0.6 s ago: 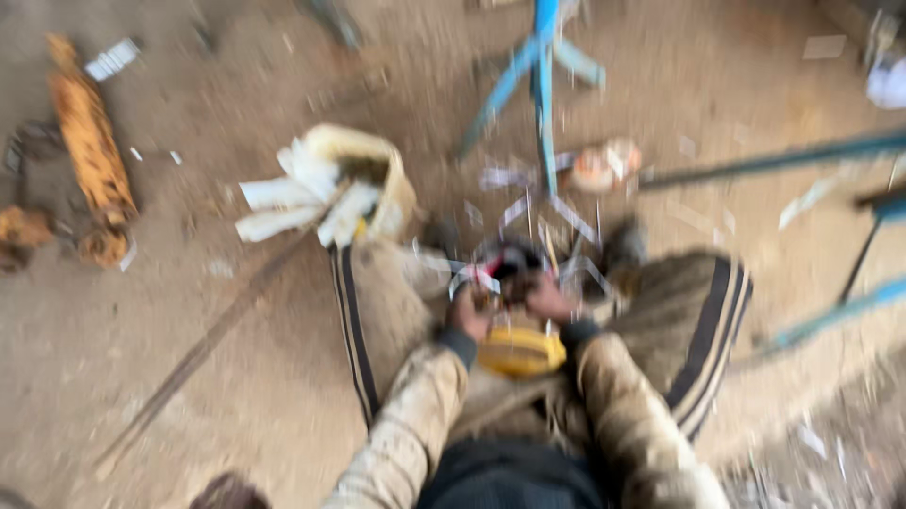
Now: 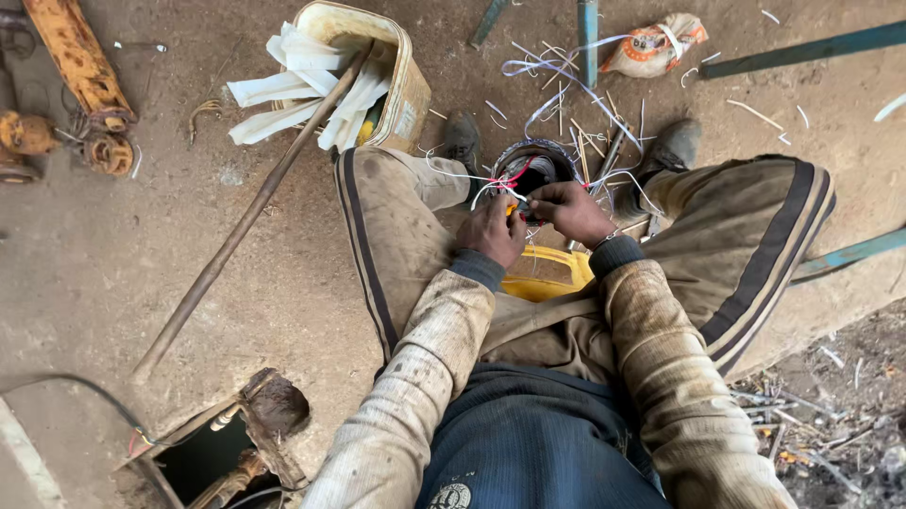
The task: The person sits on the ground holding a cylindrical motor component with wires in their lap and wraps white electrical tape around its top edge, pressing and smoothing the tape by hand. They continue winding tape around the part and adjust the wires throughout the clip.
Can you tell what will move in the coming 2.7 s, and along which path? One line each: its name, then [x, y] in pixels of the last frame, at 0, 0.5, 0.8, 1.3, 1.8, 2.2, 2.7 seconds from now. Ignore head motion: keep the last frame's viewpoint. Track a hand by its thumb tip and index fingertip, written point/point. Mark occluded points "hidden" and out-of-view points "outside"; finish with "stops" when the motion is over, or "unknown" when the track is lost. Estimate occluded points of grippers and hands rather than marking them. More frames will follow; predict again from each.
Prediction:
small yellow-handled wire cutter: [511, 209] [516, 192] [519, 182] [523, 166] [512, 214] [507, 215] [495, 189]
red and white motor lead wires: [505, 187] [511, 193] [516, 205] [518, 204] [507, 195] [508, 189] [517, 199]
left hand: [518, 214]/[511, 201] [505, 214]/[500, 206] [520, 183]/[515, 178] [527, 172]/[526, 153] [519, 228]/[511, 205] [520, 222]/[506, 217] [511, 189]/[507, 193]

